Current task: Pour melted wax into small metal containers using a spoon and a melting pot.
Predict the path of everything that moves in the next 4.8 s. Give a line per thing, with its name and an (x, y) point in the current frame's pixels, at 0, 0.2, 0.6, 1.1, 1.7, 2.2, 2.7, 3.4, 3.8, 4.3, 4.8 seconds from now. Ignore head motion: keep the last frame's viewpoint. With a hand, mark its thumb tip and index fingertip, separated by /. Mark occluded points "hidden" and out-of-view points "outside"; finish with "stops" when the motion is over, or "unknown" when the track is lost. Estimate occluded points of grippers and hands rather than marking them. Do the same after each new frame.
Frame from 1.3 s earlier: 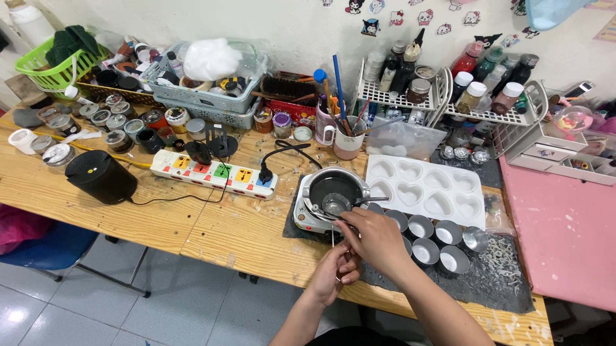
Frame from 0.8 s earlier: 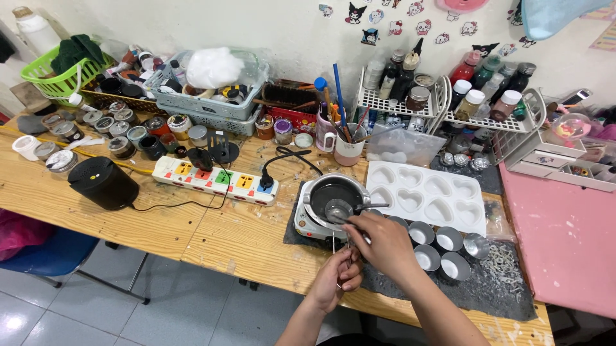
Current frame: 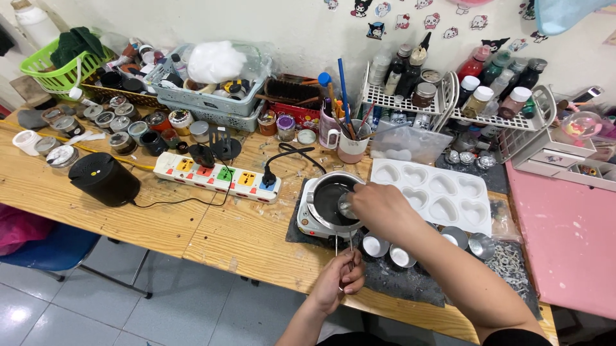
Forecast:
small round metal cup: (346, 205) (350, 207) (340, 210) (337, 211) (344, 208) (347, 211) (348, 212) (348, 212) (346, 206) (368, 209) (395, 211)
dark metal tweezers: (356, 200) (358, 194) (375, 198) (356, 205) (367, 216) (369, 223) (369, 225) (370, 225) (373, 205) (396, 203) (420, 207)
right hand: (362, 207)/(362, 204) (361, 200)/(365, 190) (375, 203)/(381, 198) (360, 206)/(369, 206) (378, 230)/(378, 220) (378, 233)/(381, 227) (378, 234)/(381, 229) (379, 234)/(382, 228) (380, 212)/(382, 209) (400, 205)/(408, 207) (426, 209)/(433, 213)

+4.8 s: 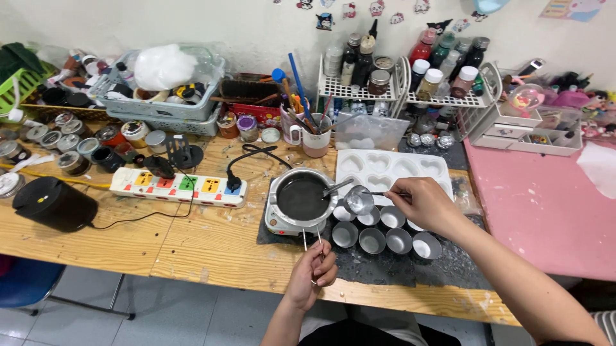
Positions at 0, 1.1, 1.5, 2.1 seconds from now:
small round metal cup: (359, 201) (459, 247) (457, 252) hidden
dark metal tweezers: (382, 194) (487, 249) (500, 245) (374, 179)
right hand: (387, 196)/(395, 198) (494, 252)/(501, 256) (492, 248)/(500, 248) (384, 190)/(388, 192)

